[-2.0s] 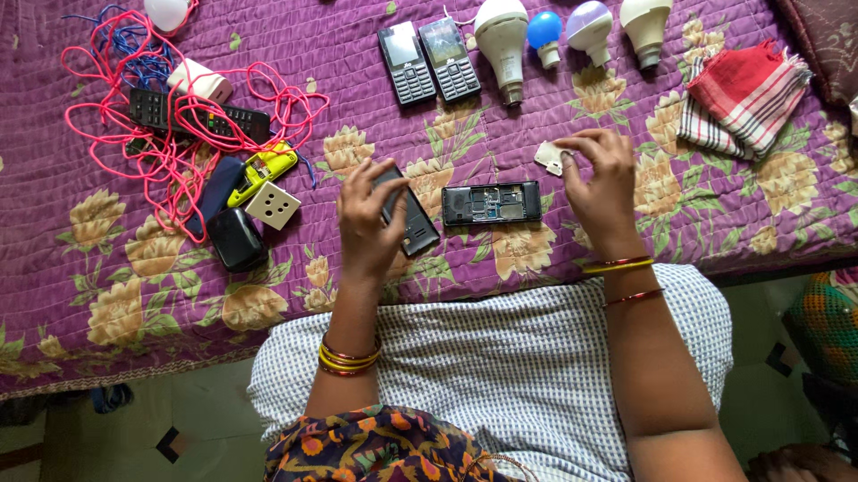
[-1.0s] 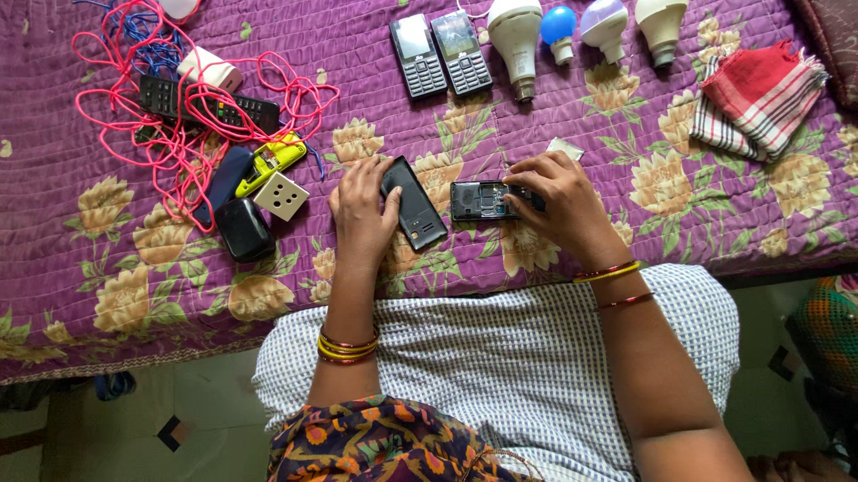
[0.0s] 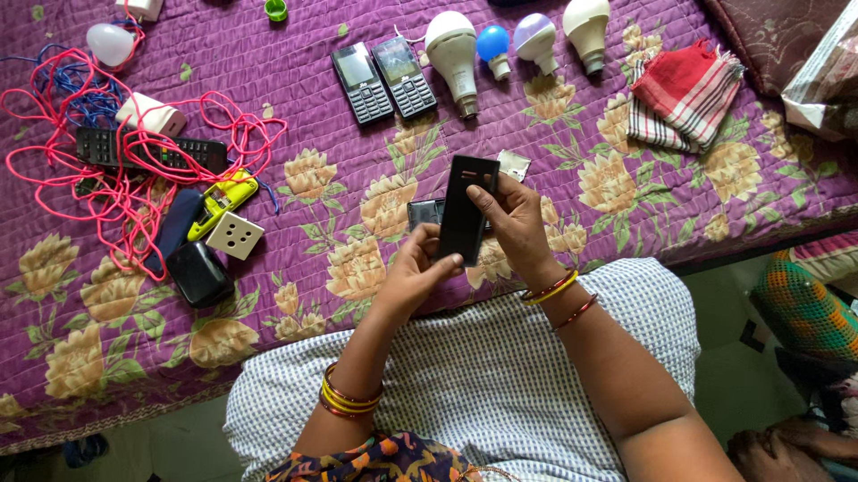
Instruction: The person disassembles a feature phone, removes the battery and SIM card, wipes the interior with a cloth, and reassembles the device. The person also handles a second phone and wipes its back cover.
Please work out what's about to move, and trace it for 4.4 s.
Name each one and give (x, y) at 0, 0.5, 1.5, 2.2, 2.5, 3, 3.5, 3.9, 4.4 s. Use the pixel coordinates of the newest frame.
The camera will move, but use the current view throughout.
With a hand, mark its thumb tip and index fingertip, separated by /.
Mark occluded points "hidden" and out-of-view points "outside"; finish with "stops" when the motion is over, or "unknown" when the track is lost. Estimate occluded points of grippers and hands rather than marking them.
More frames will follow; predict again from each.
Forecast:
black feature phone body: (436, 214) (436, 214) (436, 214) (402, 225) (396, 228) (392, 235) (389, 236) (388, 239) (353, 235)
black phone back cover: (466, 210) (451, 200) (513, 163) (504, 172) stops
left hand: (459, 255)/(452, 235) (446, 250)/(450, 228) (399, 222)/(392, 200) (401, 222)/(387, 191) (409, 221)/(391, 192) (409, 221)/(387, 191) (407, 217)/(387, 189) (407, 219)/(380, 190) (362, 203)/(391, 183)
right hand: (474, 192)/(466, 182) (446, 219)/(444, 201) (510, 164)/(520, 137) (447, 235)/(436, 185) (437, 237)/(430, 187) (433, 246)/(430, 192) (426, 251)/(428, 192) (423, 252)/(425, 195) (410, 258)/(405, 239)

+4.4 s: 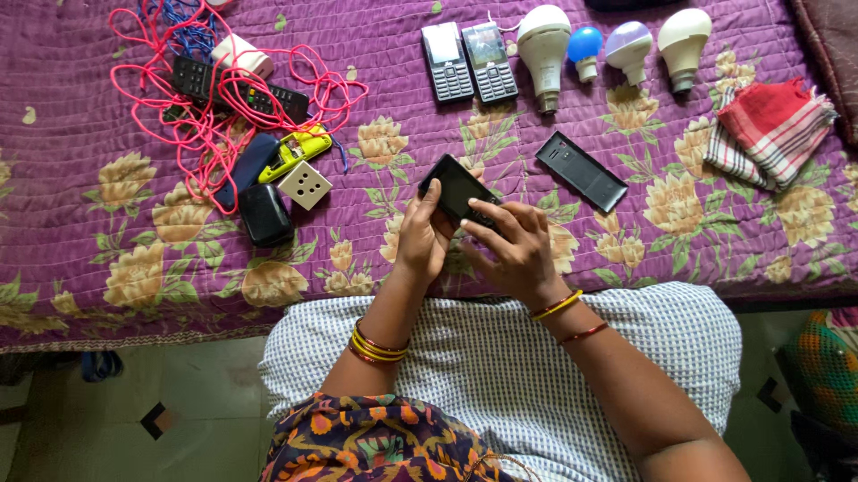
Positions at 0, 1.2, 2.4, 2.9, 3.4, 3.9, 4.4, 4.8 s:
black feature phone body: (463, 194) (449, 242) (494, 197) (460, 218) (456, 225) (412, 203) (447, 216) (466, 233)
black phone back cover: (581, 171) (581, 171) (581, 171) (569, 164) (482, 204) (495, 208) stops
small silver metal plate: (573, 165) (573, 165) (573, 165) (573, 165) (573, 165) (573, 165) (509, 195) (469, 243)
left hand: (431, 178)/(458, 164) (411, 192)/(441, 222) (465, 203)/(469, 182) (428, 192)/(462, 168) (419, 191)/(465, 182) (355, 179)/(400, 151) (412, 177)/(460, 165) (444, 188)/(488, 187)
right hand: (466, 240)/(466, 220) (461, 260)/(458, 238) (487, 220)/(488, 193) (564, 182)/(581, 155) (498, 207)/(494, 180) (550, 174)/(566, 142) (523, 202)/(513, 189) (482, 244)/(474, 229)

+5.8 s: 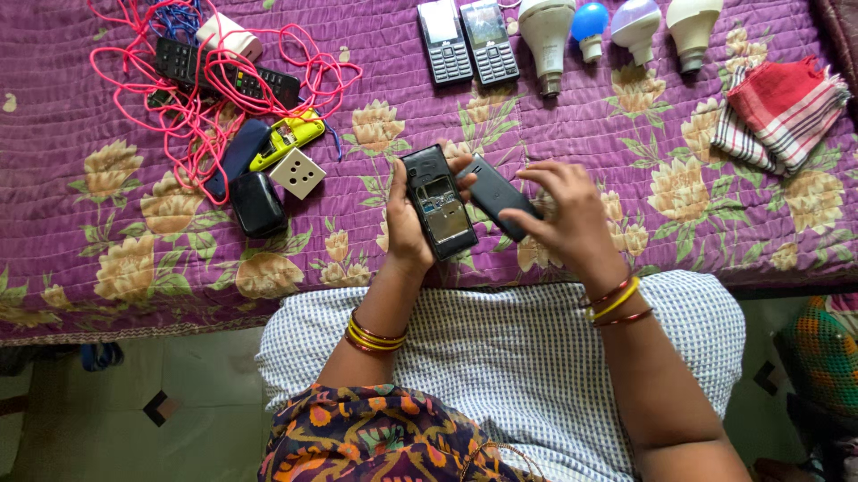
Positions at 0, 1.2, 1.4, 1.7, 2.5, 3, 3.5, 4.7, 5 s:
black feature phone body: (438, 202) (440, 211) (443, 212) (430, 211) (448, 179) (455, 193) (452, 193) (474, 218) (419, 227)
black phone back cover: (497, 198) (448, 207) (449, 208) (436, 204) (452, 175) (479, 157) (523, 159) stops
small silver metal plate: (446, 221) hidden hidden hidden hidden hidden (436, 219) (470, 235) (454, 226)
red and white checked cloth: (780, 115) (780, 115) (780, 115) (780, 115) (780, 115) (780, 115) (780, 115) (470, 141) (439, 175)
left hand: (392, 161)/(443, 141) (404, 179)/(422, 145) (403, 178)/(420, 145) (384, 174)/(395, 141) (435, 171)/(407, 133) (434, 185)/(417, 129) (387, 164)/(403, 131) (427, 183)/(448, 158) (380, 162)/(405, 138)
right hand: (504, 218)/(520, 176) (451, 242)/(461, 209) (450, 245)/(460, 210) (447, 254)/(453, 209) (495, 205)/(490, 187) (528, 178)/(508, 170) (642, 148)/(674, 119) (502, 172)/(496, 146) (481, 206)/(472, 186)

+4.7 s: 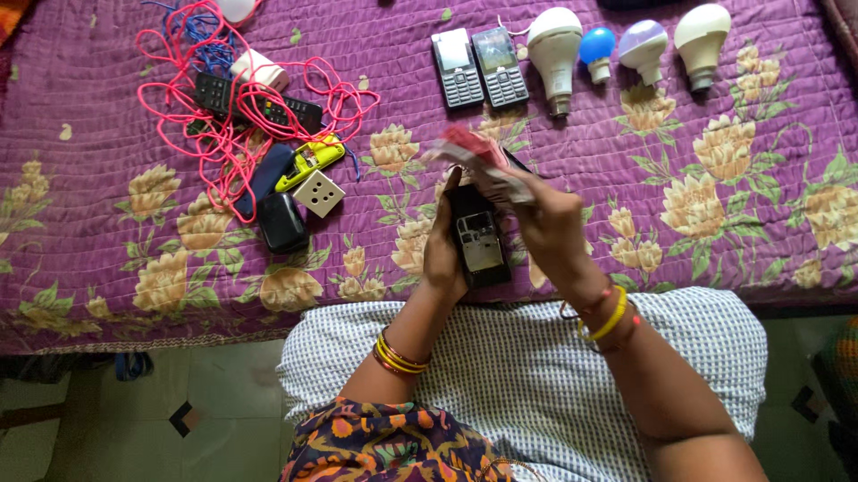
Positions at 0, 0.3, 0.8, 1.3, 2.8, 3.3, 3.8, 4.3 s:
black feature phone body: (479, 236) (428, 245) (441, 191) (458, 224) stops
black phone back cover: (516, 165) (516, 165) (516, 165) (510, 213) (501, 266) (496, 236) (601, 168) hidden
small silver metal plate: (483, 253) (474, 248) (459, 239) (442, 230) stops
red and white checked cloth: (480, 163) (450, 196) (770, 104) (538, 158) (649, 148) (785, 183) stops
left hand: (440, 204)/(460, 180) (396, 184)/(419, 162) (458, 191)/(443, 144) (514, 216)/(468, 141) (406, 278)/(464, 178) (496, 288)/(434, 183) (452, 220)/(402, 166) (389, 201)/(354, 168)
right hand: (511, 192)/(505, 168) (490, 224)/(482, 206) (823, 133)/(818, 122) (500, 196)/(491, 167) (683, 153)/(668, 163) (595, 204)/(576, 174) (589, 186)/(584, 159) (527, 327)/(491, 323)

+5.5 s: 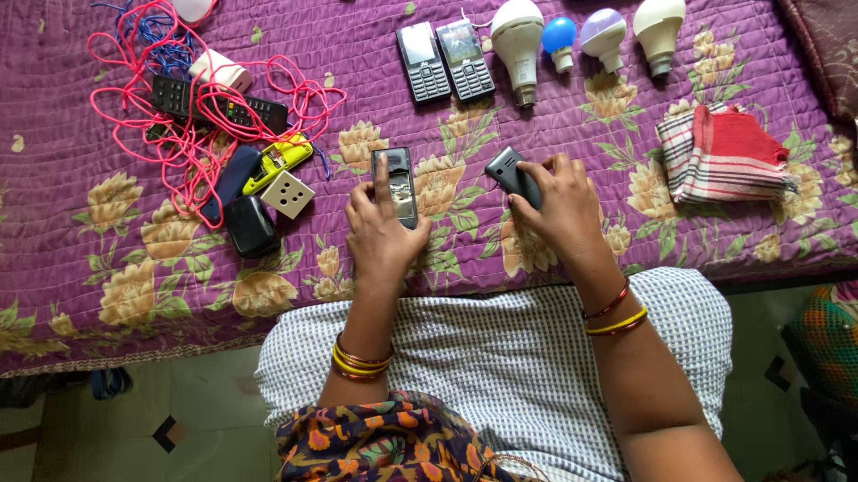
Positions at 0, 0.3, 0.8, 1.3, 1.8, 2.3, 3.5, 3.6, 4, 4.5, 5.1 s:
black feature phone body: (395, 190) (400, 171) (446, 198) (448, 200) (446, 200) (445, 199) (442, 202) (443, 201) (442, 202) (445, 202) (450, 199)
black phone back cover: (520, 181) (515, 178) (511, 163) stops
small silver metal plate: (402, 193) (401, 190) (455, 219) (459, 220) (458, 222) (457, 218) (481, 189) (484, 203) (478, 203) (474, 198) (479, 184)
left hand: (421, 218)/(376, 155) (430, 208)/(370, 153) (459, 212)/(454, 189) (448, 209)/(456, 192) (448, 209)/(453, 191) (435, 200)/(451, 186) (444, 204)/(452, 192) (444, 204)/(454, 191) (447, 204)/(454, 192) (449, 207)/(455, 192) (442, 208)/(451, 190)
right hand: (513, 200)/(523, 164) (501, 189)/(513, 152) (478, 206)/(477, 168) (478, 208)/(463, 190) (470, 218)/(465, 199) (466, 227)/(466, 201) (502, 194)/(493, 183) (502, 196)/(495, 188) (497, 198)/(491, 191) (499, 198)/(488, 191) (501, 193)/(496, 174)

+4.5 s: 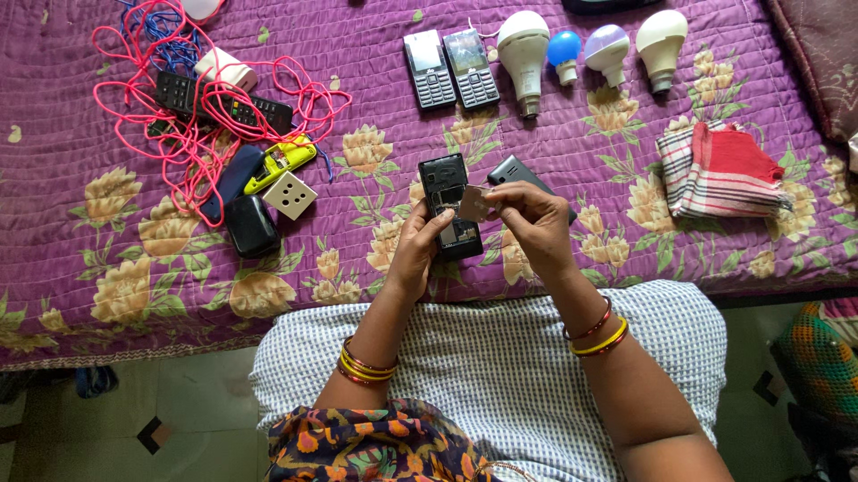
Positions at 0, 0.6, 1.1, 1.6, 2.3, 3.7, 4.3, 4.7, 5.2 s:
small silver metal plate: (475, 204) (478, 190) (491, 178) (500, 195) (493, 190) (510, 199) (511, 194) stops
left hand: (449, 212)/(454, 197) (441, 213)/(450, 195) (431, 206)/(443, 190) stops
right hand: (498, 205)/(488, 197) (500, 200)/(496, 181) (508, 187)/(508, 180) (506, 187)/(513, 164) (501, 193)/(503, 170) (514, 181)/(511, 172) (509, 186)/(504, 176) (511, 183)/(504, 171) (521, 185)/(510, 164)

